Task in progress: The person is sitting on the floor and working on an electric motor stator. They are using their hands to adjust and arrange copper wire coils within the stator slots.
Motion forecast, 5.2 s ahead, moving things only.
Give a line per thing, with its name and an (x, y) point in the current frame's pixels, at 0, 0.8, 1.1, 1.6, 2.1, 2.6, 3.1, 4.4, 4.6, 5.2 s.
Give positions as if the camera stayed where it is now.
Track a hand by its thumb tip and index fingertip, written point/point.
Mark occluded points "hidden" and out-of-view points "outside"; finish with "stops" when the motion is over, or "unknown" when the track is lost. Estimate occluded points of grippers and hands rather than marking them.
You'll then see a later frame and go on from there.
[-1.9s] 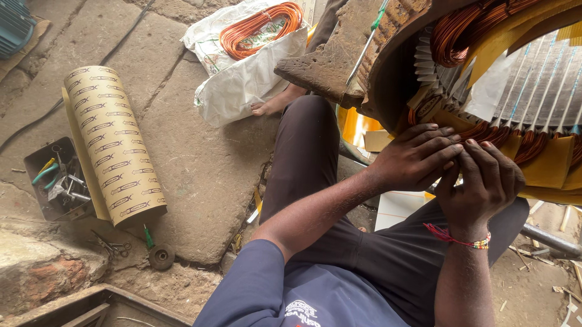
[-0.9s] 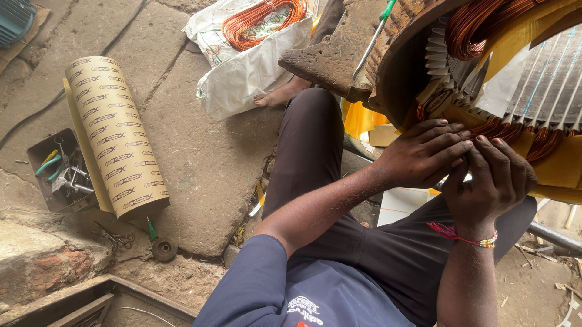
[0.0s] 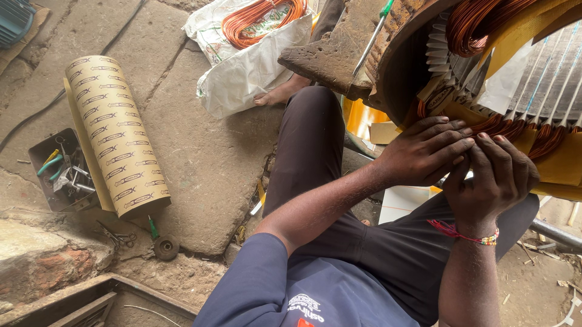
copper wire coil: (479, 128) (474, 128) (475, 127) (476, 127) (475, 127) (473, 126) (466, 134) (459, 135) (459, 134) (456, 129)
left hand: (461, 159)/(473, 139) (459, 158)/(469, 138) (458, 159)/(470, 138) (458, 159)/(471, 137) (458, 159)/(470, 137) (456, 156)/(468, 135) (438, 142)/(441, 127) (425, 138)/(432, 127) stops

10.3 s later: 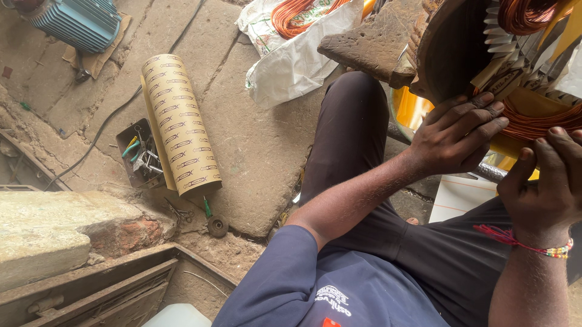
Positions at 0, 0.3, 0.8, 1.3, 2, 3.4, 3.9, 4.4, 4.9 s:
copper wire coil: (531, 125) (530, 126) (527, 127) (522, 134) (526, 135) (526, 142) (521, 143) stops
left hand: (491, 131)/(504, 117) (490, 130)/(502, 117) (487, 131)/(500, 118) (481, 137)/(502, 127) (487, 137)/(501, 128) (493, 139)/(503, 136) (489, 140)/(499, 137) (485, 141)/(496, 135) (483, 140)/(493, 134)
right hand: (536, 162)/(538, 151) (536, 162)/(536, 150) (533, 164)/(534, 152) (534, 162)/(538, 152) (536, 157)/(542, 153) (531, 168)/(541, 163) (528, 170)/(540, 164) (528, 168)/(538, 164) (524, 168)/(535, 163)

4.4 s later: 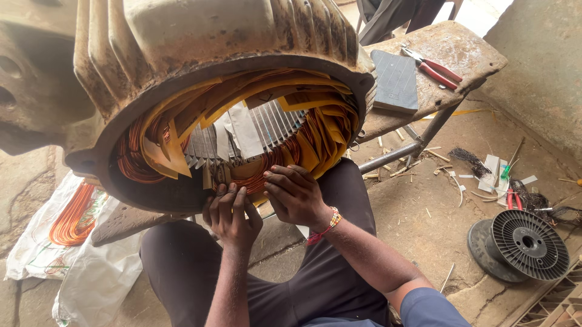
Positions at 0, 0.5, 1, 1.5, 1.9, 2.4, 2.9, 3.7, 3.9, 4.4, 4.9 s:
left hand: (242, 195)/(242, 188) (241, 195)/(241, 189) (268, 195)/(258, 170) (275, 195)/(252, 162) (268, 192)/(262, 171) (269, 195)/(262, 174) (268, 199)/(262, 176) (272, 195)/(265, 172) (272, 195)/(265, 173) (274, 196)/(268, 172) (277, 195)/(269, 173)

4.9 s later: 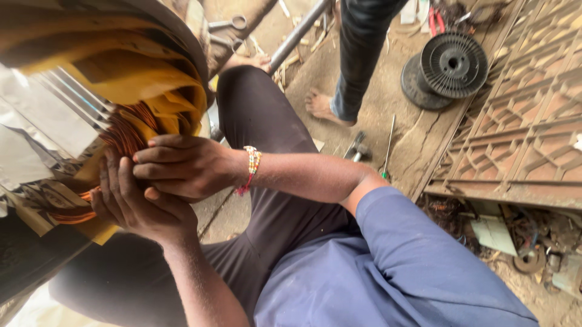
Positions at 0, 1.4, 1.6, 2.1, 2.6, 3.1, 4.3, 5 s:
left hand: (145, 189)/(127, 161) (153, 178)/(132, 155) (153, 180)/(133, 156) (152, 179)/(130, 155) (152, 180)/(125, 156) (147, 182)/(123, 159) stops
right hand: (156, 190)/(148, 184) (152, 184)/(150, 178) (154, 185)/(150, 177) (151, 183)/(147, 177) (145, 185)/(140, 179) stops

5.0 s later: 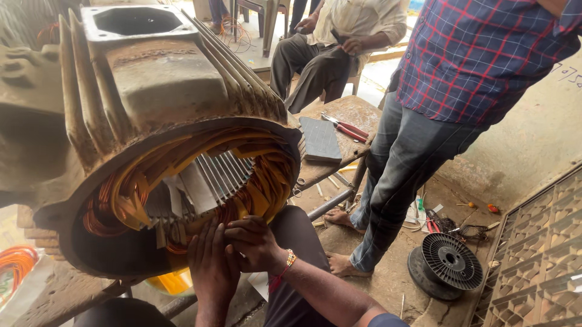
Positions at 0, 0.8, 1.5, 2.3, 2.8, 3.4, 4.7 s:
copper wire coil: (202, 238) (202, 236) (200, 239) (202, 242) (207, 243) (217, 234) (228, 220)
left hand: (227, 245)/(220, 225) (228, 243)/(219, 224) (226, 244)/(217, 224) (233, 252)/(218, 232) (228, 250)/(216, 232) (190, 192)/(190, 178) (204, 222)/(200, 226)

